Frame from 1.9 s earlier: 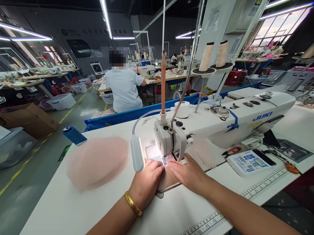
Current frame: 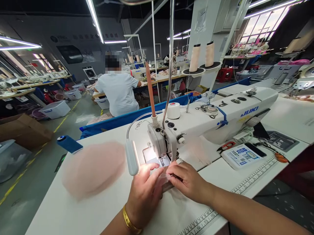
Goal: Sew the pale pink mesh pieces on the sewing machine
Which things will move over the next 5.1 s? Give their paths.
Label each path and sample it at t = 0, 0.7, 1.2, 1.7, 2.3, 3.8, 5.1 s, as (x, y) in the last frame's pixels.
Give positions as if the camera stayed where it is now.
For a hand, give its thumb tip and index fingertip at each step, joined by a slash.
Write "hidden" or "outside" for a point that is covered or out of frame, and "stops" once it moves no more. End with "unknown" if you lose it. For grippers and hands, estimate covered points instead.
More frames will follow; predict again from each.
left hand: (158, 177)/(165, 168) (155, 176)/(164, 173) (158, 177)/(164, 170) (160, 180)/(165, 176) (157, 176)/(164, 178) (157, 177)/(165, 180) (162, 177)/(166, 182)

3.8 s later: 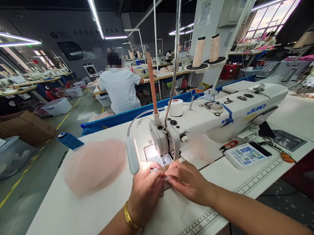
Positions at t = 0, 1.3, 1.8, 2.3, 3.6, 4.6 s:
pale pink mesh piece: (167, 185) (170, 185) (171, 183) (173, 184) (168, 178) (168, 175)
left hand: (158, 175)/(166, 178) (164, 175)/(167, 180) (164, 176)/(168, 169) (165, 175)/(168, 169) (161, 178)/(170, 182) (161, 173)/(167, 178)
right hand: (172, 176)/(168, 177) (173, 169)/(170, 173) (174, 163)/(167, 164) (172, 169)/(171, 169) (173, 197)/(175, 186) (173, 182)/(176, 181)

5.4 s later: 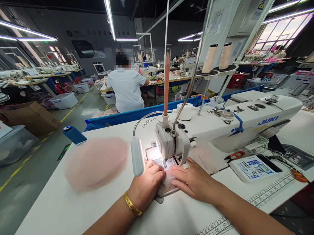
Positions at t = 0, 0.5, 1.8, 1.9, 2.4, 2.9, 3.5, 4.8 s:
pale pink mesh piece: (167, 176) (164, 169) (162, 166) (162, 165) (161, 162) (159, 160) outside hidden
left hand: (161, 171)/(166, 176) (162, 173)/(161, 167) (165, 183)/(170, 188) (164, 181)/(170, 183) (162, 173)/(168, 174) (158, 166)/(162, 171) (114, 209)/(120, 215) unknown
right hand: (173, 181)/(176, 182) (174, 179)/(172, 175) (181, 177)/(176, 180) (181, 175)/(174, 177) (177, 170)/(168, 163) (178, 170)/(169, 166) (133, 216)/(137, 194) (182, 164)/(183, 161)

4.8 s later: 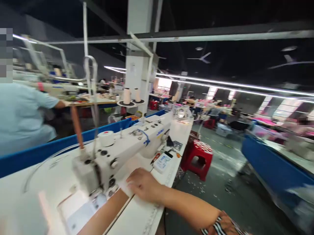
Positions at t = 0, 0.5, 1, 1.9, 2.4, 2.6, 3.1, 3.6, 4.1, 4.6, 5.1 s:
pale pink mesh piece: (136, 166) (134, 182) (130, 208) (126, 213) outside outside outside (111, 231) (109, 230) (109, 230) (111, 227)

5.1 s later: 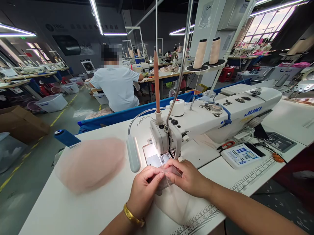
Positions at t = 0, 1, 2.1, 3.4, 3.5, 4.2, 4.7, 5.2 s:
pale pink mesh piece: (172, 196) (173, 198) (172, 202) (173, 187) (173, 187) (166, 167) (167, 165) (170, 179)
left hand: (164, 172)/(167, 176) (171, 176)/(162, 181) (165, 177)/(159, 187) (163, 172)/(166, 167) (163, 172)/(166, 166) (158, 172)/(163, 172) (164, 167)/(164, 174) (165, 181)/(172, 185)
right hand: (167, 174)/(166, 171) (168, 172)/(170, 177) (171, 171)/(172, 179) (173, 162)/(165, 162) (173, 162)/(165, 161) (172, 164)/(169, 170) (172, 158)/(171, 166) (173, 189)/(176, 185)

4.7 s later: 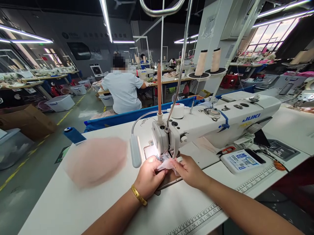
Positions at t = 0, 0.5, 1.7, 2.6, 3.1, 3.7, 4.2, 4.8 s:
pale pink mesh piece: (167, 165) (169, 179) (165, 161) (164, 167) (164, 167) (162, 162) (160, 167) (167, 177)
left hand: (163, 168)/(163, 174) (164, 180)/(171, 185) (159, 166)/(162, 173) (161, 170)/(163, 175) (161, 171)/(164, 177) (159, 165)/(162, 168) (159, 177)/(154, 177) (159, 176)/(159, 185)
right hand: (171, 159)/(171, 166) (171, 188)/(175, 185) (171, 160)/(165, 163) (170, 178)/(174, 176) (169, 175)/(175, 176) (168, 170)/(167, 164) (172, 174)/(166, 173) (178, 175)/(175, 180)

